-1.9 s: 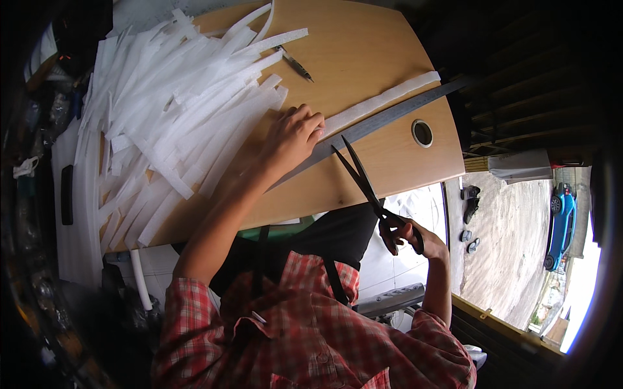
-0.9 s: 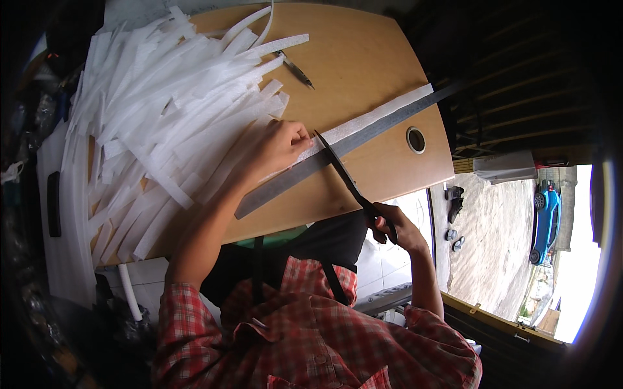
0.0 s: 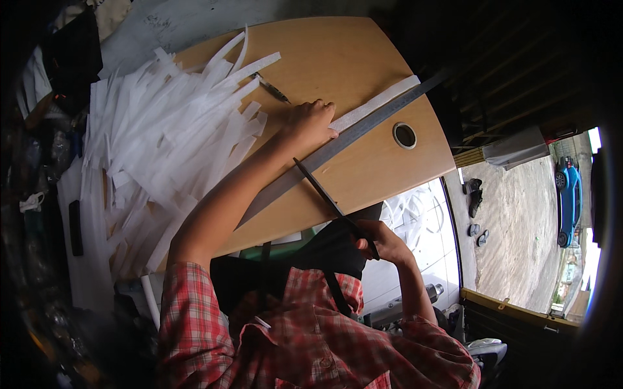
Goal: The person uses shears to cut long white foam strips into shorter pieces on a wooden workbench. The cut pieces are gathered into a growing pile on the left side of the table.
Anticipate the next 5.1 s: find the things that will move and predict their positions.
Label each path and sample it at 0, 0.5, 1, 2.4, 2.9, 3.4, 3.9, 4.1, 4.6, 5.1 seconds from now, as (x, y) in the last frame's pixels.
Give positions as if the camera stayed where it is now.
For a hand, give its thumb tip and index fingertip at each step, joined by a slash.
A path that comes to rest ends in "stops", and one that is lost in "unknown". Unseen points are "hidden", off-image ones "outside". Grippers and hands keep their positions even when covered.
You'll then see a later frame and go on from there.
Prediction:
black shears: (341, 214) (354, 219) (349, 208) (358, 218) (357, 216) (357, 213) (355, 209) (358, 210) (355, 209) (362, 211)
long white foam strip: (370, 105) (341, 123) (319, 142) (354, 114) (345, 119) (337, 129) (320, 135) (312, 140) (311, 139) (331, 125)
short white foam strip: hidden hidden hidden (194, 224) (194, 224) (194, 224) (227, 163) (229, 163) (224, 178) (224, 178)
left hand: (332, 132)/(325, 119) (276, 158)/(272, 157) (241, 197)/(238, 194) (309, 141)/(300, 135) (290, 159)/(282, 152) (278, 171)/(273, 160) (241, 199)/(235, 184) (236, 206)/(226, 186) (174, 227)/(163, 211) (277, 178)/(272, 156)
right hand: (361, 245)/(358, 242) (381, 251)/(371, 253) (374, 231)/(365, 237) (381, 243)/(373, 252) (377, 240)/(376, 252) (379, 239)/(380, 248) (379, 232)/(380, 243) (382, 234)/(382, 245) (377, 229)/(376, 242) (387, 238)/(383, 246)

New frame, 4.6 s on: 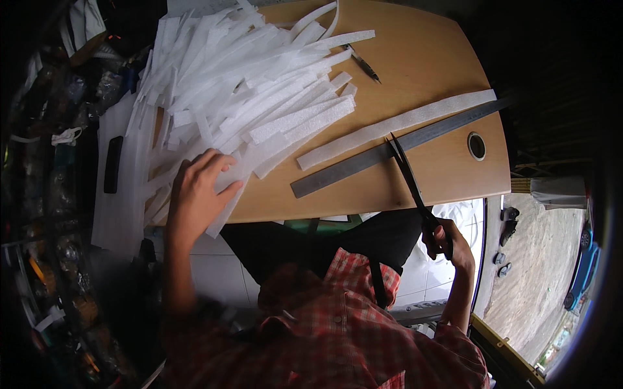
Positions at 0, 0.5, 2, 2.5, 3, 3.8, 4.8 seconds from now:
black shears: (421, 204) (427, 208) (413, 215) (428, 215) (422, 212) (417, 205) (417, 199)
long white foam strip: (394, 124) (416, 115) (441, 114) (445, 110) (441, 110) (396, 113) (395, 128)
left hand: (233, 180)/(225, 160) (355, 153)/(355, 130) (282, 85)/(284, 67) (382, 130)/(378, 124) (382, 130)/(372, 127) (314, 143)/(315, 142) (304, 163)/(303, 158)
right hand: (441, 229)/(429, 242) (447, 240)/(434, 248) (439, 247)/(419, 249) (451, 248)/(428, 253) (443, 241)/(425, 249) (443, 235)/(425, 243) (427, 222)/(425, 230)

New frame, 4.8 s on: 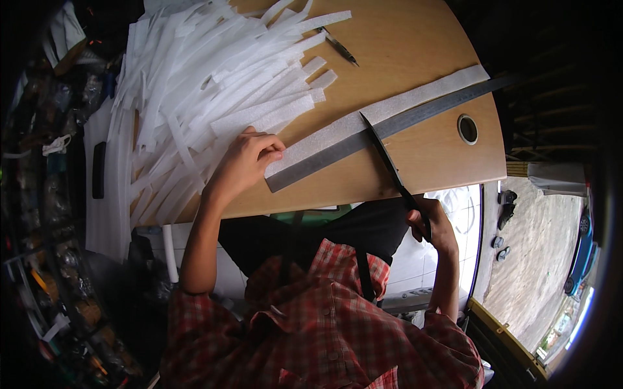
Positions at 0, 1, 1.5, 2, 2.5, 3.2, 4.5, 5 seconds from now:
black shears: (402, 188) (385, 178) (385, 174) (403, 198) (404, 207) (399, 195) (393, 190) (393, 183)
long white foam strip: (375, 113) (386, 89) (394, 71) (394, 71) (395, 72) (363, 112) (366, 119) (382, 83)
short white foam strip: hidden (282, 133) (250, 122) hidden hidden hidden hidden hidden
left hand: (280, 155)/(279, 150) (237, 142)/(242, 139) (194, 143)/(199, 136) (309, 129)/(312, 104) (338, 109)/(333, 80) (291, 137)/(289, 134) (253, 133)/(258, 132) (254, 129)/(261, 130)
right hand: (412, 213)/(412, 220) (405, 201)/(388, 199) (401, 182)/(397, 214) (433, 246)/(402, 241) (428, 249)/(407, 245) (420, 230)/(407, 231) (412, 219)/(406, 229) (417, 205)/(402, 214)

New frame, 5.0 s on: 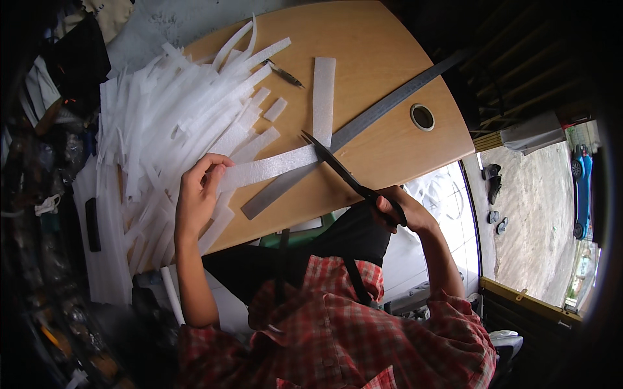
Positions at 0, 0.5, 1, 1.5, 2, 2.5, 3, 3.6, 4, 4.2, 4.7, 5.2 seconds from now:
black shears: (357, 187) (353, 201) (379, 211) (370, 202) (372, 200) (368, 197) (368, 196) (361, 183) (363, 183) (366, 181) (367, 188) (357, 177)
long white foam strip: (323, 101) (323, 101) (322, 97) (317, 95) (295, 124) (283, 143) (280, 147) (282, 158) (279, 160) (280, 159) (277, 157) (264, 158)
short white foam strip: (268, 168) (216, 152) (209, 158) (209, 158) hidden hidden hidden hidden hidden hidden hidden hidden
left hand: (221, 166)/(227, 166) (187, 151)/(184, 142) (326, 122)/(312, 105) (324, 131)/(303, 122) (273, 147)/(267, 139) (249, 166)/(249, 160) (246, 168)/(248, 164) (247, 176)/(249, 170) (248, 180)/(248, 174) (247, 179)/(248, 173) (236, 173)/(241, 168) (228, 174)/(232, 167)
right hand: (382, 200)/(375, 214) (388, 227)/(373, 231) (416, 238)/(391, 252) (406, 228)/(382, 235) (402, 225)/(388, 232) (396, 222)/(382, 225) (395, 220)/(384, 222) (381, 204)/(371, 204) (375, 206)/(376, 204) (374, 207)/(383, 209) (388, 210)/(374, 203) (375, 196)/(376, 202)

